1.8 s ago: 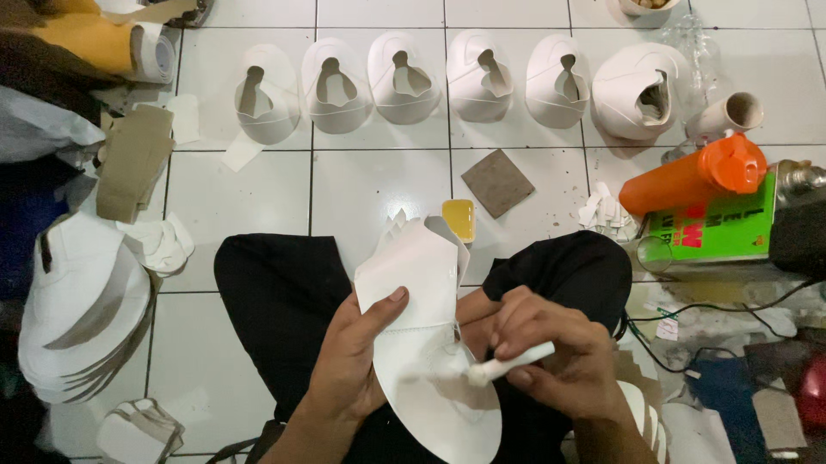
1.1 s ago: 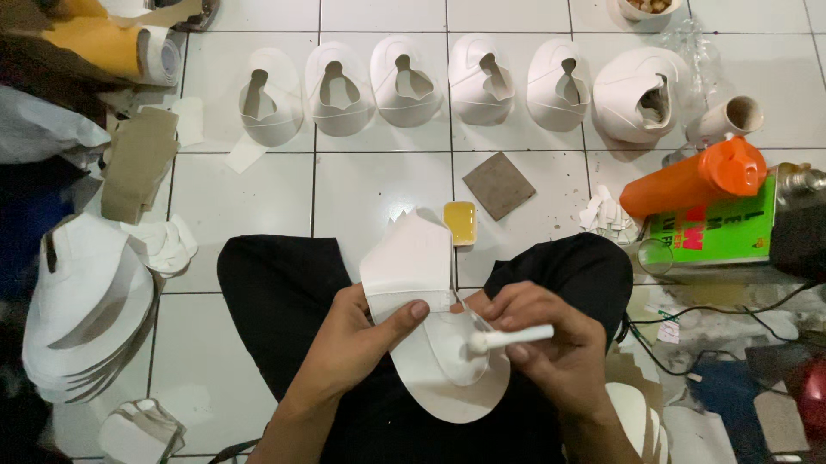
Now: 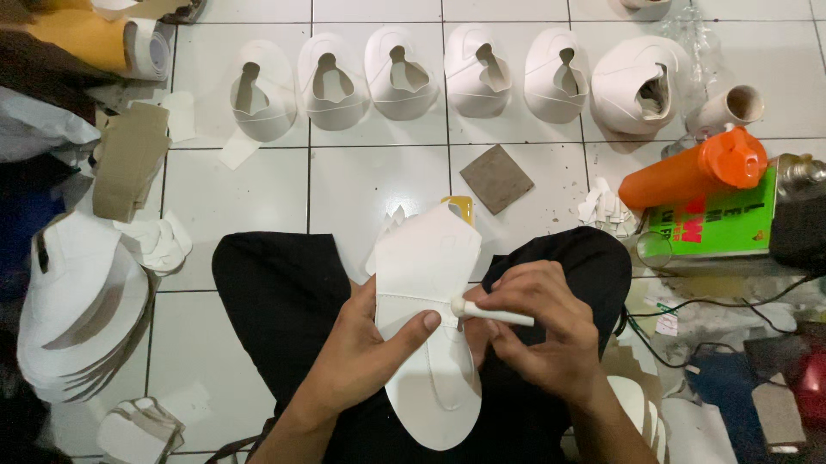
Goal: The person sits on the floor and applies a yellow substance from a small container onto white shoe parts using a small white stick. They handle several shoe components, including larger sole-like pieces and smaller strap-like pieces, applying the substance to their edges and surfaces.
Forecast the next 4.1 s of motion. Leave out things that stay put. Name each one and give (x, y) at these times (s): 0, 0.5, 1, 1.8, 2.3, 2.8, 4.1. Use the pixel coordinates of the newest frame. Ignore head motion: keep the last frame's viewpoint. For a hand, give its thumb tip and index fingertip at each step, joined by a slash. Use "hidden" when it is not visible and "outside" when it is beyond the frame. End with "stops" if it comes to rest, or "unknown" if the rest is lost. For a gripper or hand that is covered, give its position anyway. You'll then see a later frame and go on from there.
white glue applicator stick: (493, 314) (492, 319) (490, 335) (469, 358) (505, 298) (494, 303) (465, 373)
white shoe upper: (429, 325) (429, 332) (429, 336) (421, 283) (404, 292) (407, 296) (423, 280)
left hand: (435, 323)/(430, 286) (434, 319)/(431, 291) (433, 313)/(434, 281) (318, 341)/(398, 275) (385, 327)/(396, 293) (389, 331)/(405, 288) (384, 282)/(430, 270)
right hand: (489, 326)/(484, 308) (484, 326)/(480, 313) (484, 352)/(478, 335) (462, 375)/(449, 373) (498, 305)/(499, 293) (486, 310)/(484, 298) (460, 389)/(453, 376)

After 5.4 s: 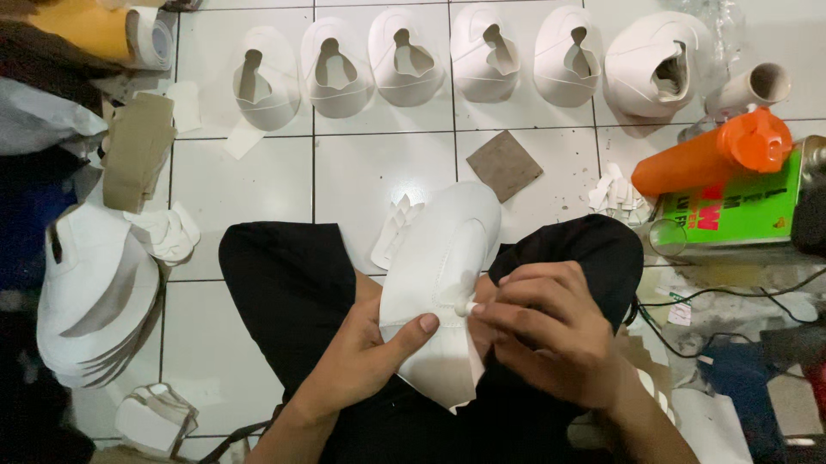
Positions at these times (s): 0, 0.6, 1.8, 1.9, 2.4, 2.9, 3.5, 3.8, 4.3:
white glue applicator stick: (488, 311) (495, 314) (487, 336) (483, 326) (480, 360) (493, 356) (502, 316) (607, 320) (558, 244)
white shoe upper: (436, 291) (434, 291) (419, 282) (426, 287) (416, 280) (408, 275) (430, 301) (396, 254) (424, 181)
left hand: (433, 326)/(447, 318) (431, 327)/(443, 304) (413, 297)/(423, 284) (419, 299)/(431, 291) (405, 284)/(415, 278) (397, 278)/(408, 273) (427, 336)/(434, 326) (380, 266)/(392, 246) (406, 181)/(408, 163)
right hand: (490, 329)/(479, 315) (493, 322)/(488, 310) (493, 348)/(479, 339) (485, 340)/(471, 328) (491, 381)/(472, 366) (489, 373)/(477, 355) (500, 331)/(490, 311) (607, 327)/(601, 309) (557, 252)/(552, 242)

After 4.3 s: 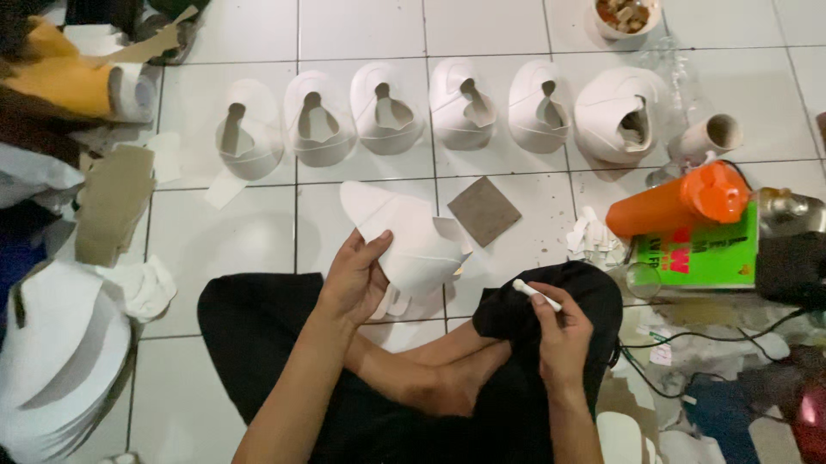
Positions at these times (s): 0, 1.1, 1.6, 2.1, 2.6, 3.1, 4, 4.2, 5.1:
white glue applicator stick: (538, 295) (464, 352) (488, 275) (451, 264) (454, 262) (462, 286) (494, 358) (491, 364) (494, 378)
white shoe upper: (407, 240) (513, 68) stops
white U-shaped shoe piece: hidden hidden hidden hidden (361, 293) (342, 310) (410, 384) (423, 395) (432, 420)
left hand: (389, 241)/(391, 221) (332, 148)/(329, 140) (381, 321)/(351, 310) (383, 321)/(365, 304) (364, 304)/(354, 301) (354, 333)/(351, 304) (423, 369)/(422, 357) (442, 390)/(438, 372) (443, 412)/(450, 392)
right hand: (538, 303)/(533, 293) (466, 357)/(457, 350) (490, 280)/(487, 274) (446, 275)/(449, 267) (449, 272)/(453, 264) (454, 291)/(465, 296) (499, 369)/(494, 344) (498, 376)/(496, 356) (498, 382)/(496, 373)

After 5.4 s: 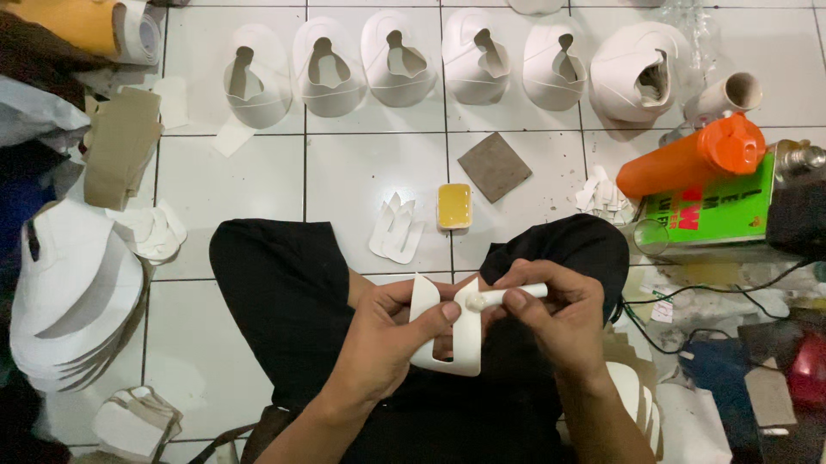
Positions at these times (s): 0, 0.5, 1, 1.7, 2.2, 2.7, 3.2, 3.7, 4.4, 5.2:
white glue applicator stick: (507, 295) (508, 299) (506, 306) (505, 296) (504, 295) (530, 291) (521, 316) (502, 305) (500, 287) (522, 333)
white U-shaped shoe piece: (445, 329) (445, 328) (446, 324) (444, 322) (447, 318) (452, 313) (443, 313) (449, 308) (454, 318) (446, 312)
left hand: (456, 313)/(467, 300) (455, 315)/(461, 306) (452, 300)/(455, 293) (446, 287)/(456, 287) (450, 287)/(457, 285) (469, 316)/(467, 290) (457, 309)/(464, 299) (459, 306)/(462, 295) (468, 318)/(463, 293) (460, 311)/(468, 281)
right hand: (510, 298)/(509, 292) (511, 303)/(510, 297) (507, 314)/(504, 307) (502, 306)/(501, 293) (500, 305)/(496, 289) (534, 306)/(523, 288) (518, 327)/(520, 317) (503, 316)/(494, 301) (509, 305)/(518, 292) (537, 351)/(536, 329)

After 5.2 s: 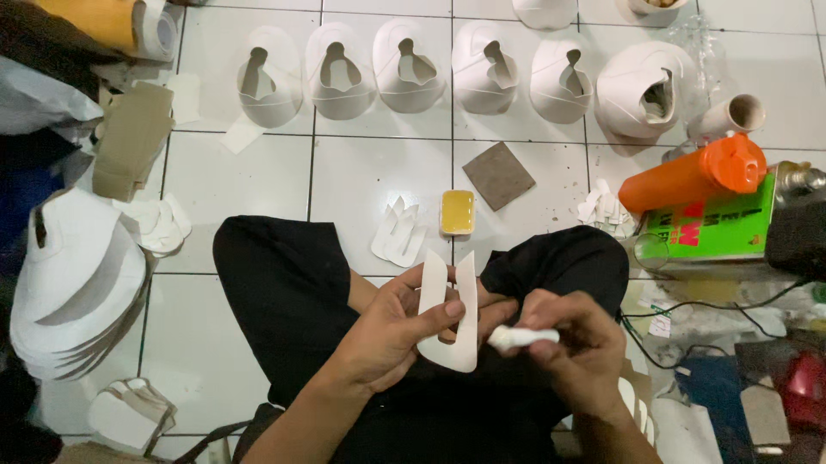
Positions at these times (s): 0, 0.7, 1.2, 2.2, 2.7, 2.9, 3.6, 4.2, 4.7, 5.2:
white glue applicator stick: (523, 338) (524, 309) (512, 345) (496, 265) (495, 290) (492, 311) (497, 301) (490, 295) (490, 303) (490, 286)
white U-shaped shoe piece: (448, 314) (444, 309) (432, 292) (443, 302) (437, 293) (427, 282) (429, 284) (426, 298) (421, 289) (425, 283)
left hand: (462, 314)/(471, 285) (455, 302)/(453, 285) (441, 287)/(440, 267) (455, 305)/(460, 286) (444, 288)/(443, 264) (431, 278)/(430, 258) (442, 314)/(454, 291) (446, 314)/(460, 284) (442, 301)/(443, 271) (443, 311)/(439, 278)
right hand: (538, 355)/(537, 335) (534, 317)/(510, 320) (536, 355)/(510, 344) (510, 274)/(511, 265) (513, 299)/(505, 283) (502, 325)/(499, 309) (507, 315)/(507, 297) (500, 311)/(506, 293) (504, 317)/(510, 306) (507, 308)/(505, 294)

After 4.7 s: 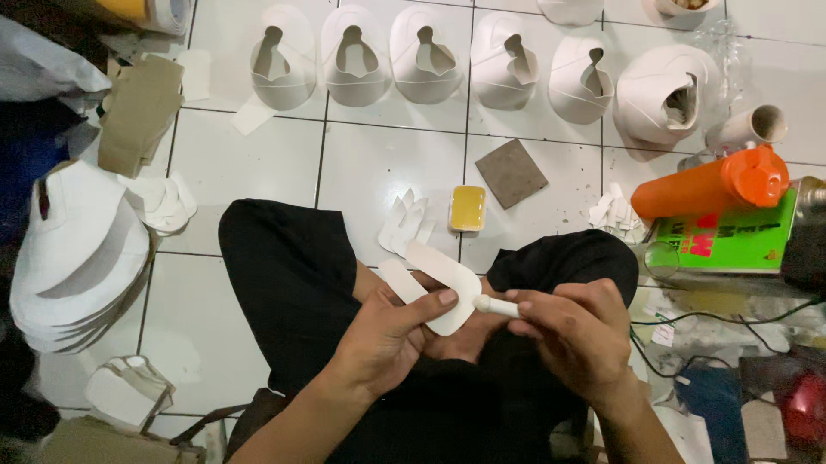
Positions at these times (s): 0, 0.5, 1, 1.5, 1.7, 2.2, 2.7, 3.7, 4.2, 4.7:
white glue applicator stick: (503, 307) (505, 290) (493, 303) (496, 297) (494, 304) (510, 271) (541, 350) (510, 340) (487, 329) (482, 214)
white U-shaped shoe piece: (432, 289) (437, 282) (435, 277) (436, 276) (434, 276) (442, 283) (427, 249) (463, 289) (449, 288) (382, 265)
left hand: (454, 302)/(455, 271) (454, 312)/(451, 277) (451, 306)/(449, 267) (455, 304)/(456, 272) (449, 304)/(449, 264) (458, 311)/(459, 265) (427, 271)/(436, 241) (443, 307)/(460, 282) (398, 267)/(457, 288) (396, 279)/(389, 268)
right hand: (518, 321)/(524, 311) (521, 313)/(520, 298) (520, 327)/(505, 313) (519, 320)/(507, 307) (533, 338)/(506, 314) (535, 294)/(522, 281) (550, 365)/(557, 353) (524, 353)/(509, 335) (492, 342)/(483, 329) (477, 225)/(483, 218)

